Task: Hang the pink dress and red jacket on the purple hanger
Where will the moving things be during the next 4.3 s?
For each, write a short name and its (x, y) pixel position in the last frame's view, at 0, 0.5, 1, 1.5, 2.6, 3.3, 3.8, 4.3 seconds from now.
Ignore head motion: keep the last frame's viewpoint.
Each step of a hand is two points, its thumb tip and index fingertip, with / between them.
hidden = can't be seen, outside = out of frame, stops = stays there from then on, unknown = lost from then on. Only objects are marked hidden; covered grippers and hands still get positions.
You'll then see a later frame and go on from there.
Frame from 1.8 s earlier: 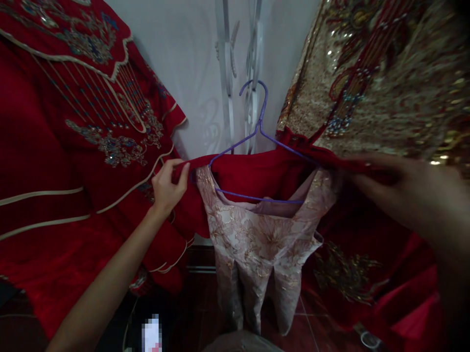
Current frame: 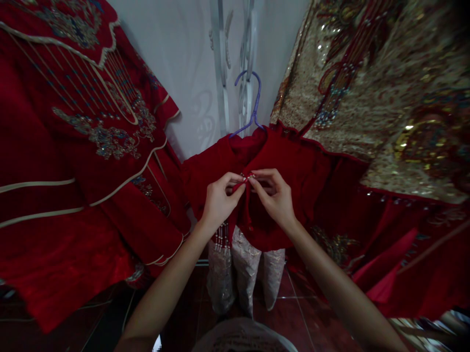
left hand: (246, 185)/(245, 182) (252, 187)/(249, 186) (252, 189)/(253, 191) (245, 191)/(250, 190) (228, 215)/(223, 206) (225, 214)/(224, 209) (237, 244)/(237, 227) (221, 240)/(197, 225)
right hand: (254, 181)/(254, 175) (258, 185)/(254, 173) (256, 186)/(253, 172) (271, 208)/(278, 188) (235, 209)/(229, 203) (237, 207)/(230, 201) (245, 228)/(243, 219) (248, 221)/(250, 221)

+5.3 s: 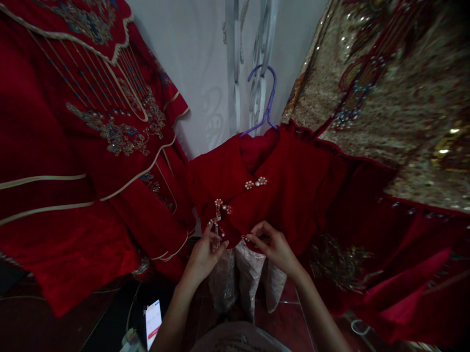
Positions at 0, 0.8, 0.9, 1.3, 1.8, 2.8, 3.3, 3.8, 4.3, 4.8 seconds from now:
left hand: (226, 241)/(217, 222) (227, 238)/(228, 237) (229, 238)/(229, 235) (234, 242)/(233, 235) (231, 243)/(231, 236) (234, 239)/(233, 236) (237, 240)/(234, 239) (225, 209)/(226, 205) (229, 206)/(233, 207) (260, 188)/(259, 181)
right hand: (250, 236)/(253, 235) (240, 238)/(239, 236) (238, 237)/(237, 235) (240, 235)/(239, 233) (241, 234)/(244, 228) (241, 239)/(243, 235) (243, 240)/(244, 238) (249, 250)/(251, 249) (250, 251)/(253, 250) (272, 256)/(273, 256)

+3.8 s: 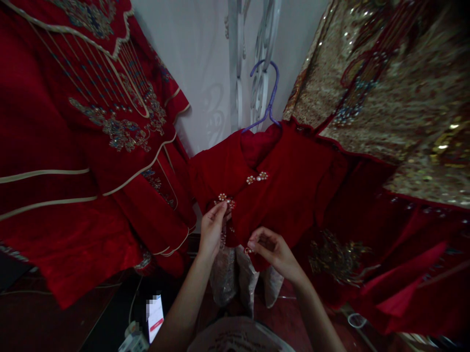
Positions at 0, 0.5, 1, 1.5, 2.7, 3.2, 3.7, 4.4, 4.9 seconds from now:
red jacket: (261, 191) (262, 190) (266, 191) (265, 193) (251, 157) (184, 197) (199, 218) (192, 213) (203, 240)
pink floral dress: (247, 279) (247, 279) (247, 279) (247, 279) (247, 279) (257, 241) (259, 246) (253, 241) (270, 265)
left hand: (227, 204)/(228, 200) (231, 201)/(234, 203) (261, 184)/(261, 177) (260, 179)/(263, 178) (190, 137)/(191, 135) (164, 169)/(160, 169) (214, 161)/(217, 159) (182, 160)/(182, 160) (212, 206)/(216, 205)
right hand: (250, 244)/(252, 243) (251, 245)/(253, 244) (273, 249)/(273, 250) (290, 199)/(289, 194) unknown

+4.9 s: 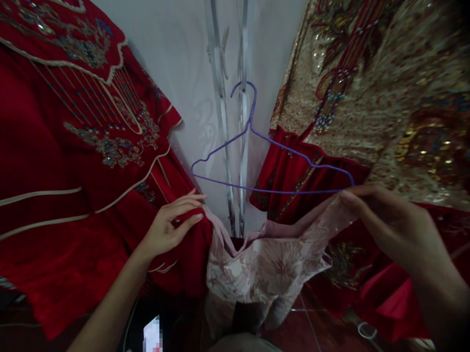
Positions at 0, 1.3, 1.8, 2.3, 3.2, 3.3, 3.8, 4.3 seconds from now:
red jacket: (192, 252) (236, 249) (170, 233) (177, 232) (177, 233) (177, 234) (180, 223) hidden
pink floral dress: (264, 274) (278, 273) (246, 261) (242, 258) (244, 261) (245, 262) (247, 263) (254, 255)
left hand: (201, 217)/(205, 216) (258, 206)/(261, 206) (167, 187)/(169, 183) (172, 179)/(174, 179) (179, 182)/(178, 184) (178, 183)/(178, 183) (187, 171)/(187, 171) unknown
right hand: (343, 202)/(340, 198) (317, 155)/(314, 156) (314, 154)/(314, 158) (311, 156)/(310, 161) (311, 156)/(311, 162) (311, 156)/(312, 162) (314, 157)/(316, 162) (307, 155)/(309, 163)

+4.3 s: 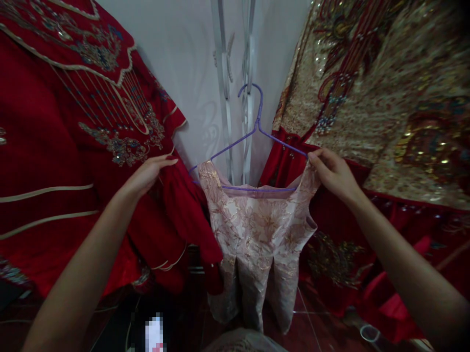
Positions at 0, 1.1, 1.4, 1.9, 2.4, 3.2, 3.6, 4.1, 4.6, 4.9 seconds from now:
red jacket: hidden (206, 161) (209, 164) (237, 172) (247, 171) (250, 170) (250, 173) (250, 172) (253, 175) (256, 190)
pink floral dress: (258, 249) (258, 235) stops
right hand: (310, 155)/(311, 163) (245, 182)/(234, 183) (242, 180)/(235, 189) (275, 174)/(278, 165) (316, 174)/(319, 165) (334, 163)/(348, 151) (319, 183)/(326, 166) (271, 182)/(278, 178) (264, 178)/(273, 179) (255, 187)/(262, 183)

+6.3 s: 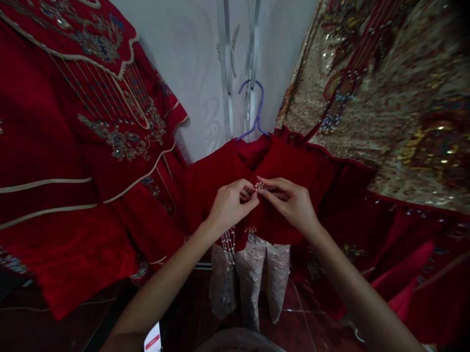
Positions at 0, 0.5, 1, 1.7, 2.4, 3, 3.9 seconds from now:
left hand: (255, 196)/(256, 193) (259, 193)/(259, 191) (241, 201)/(248, 193) (225, 216)/(221, 208) (228, 215)/(222, 205) (228, 213)/(225, 207) (225, 216)/(225, 210)
right hand: (262, 193)/(258, 179) (259, 204)/(261, 174) (286, 226)/(289, 219) (235, 220)/(231, 205) (238, 209)/(241, 202) (235, 208)/(233, 202) (233, 210)/(232, 204)

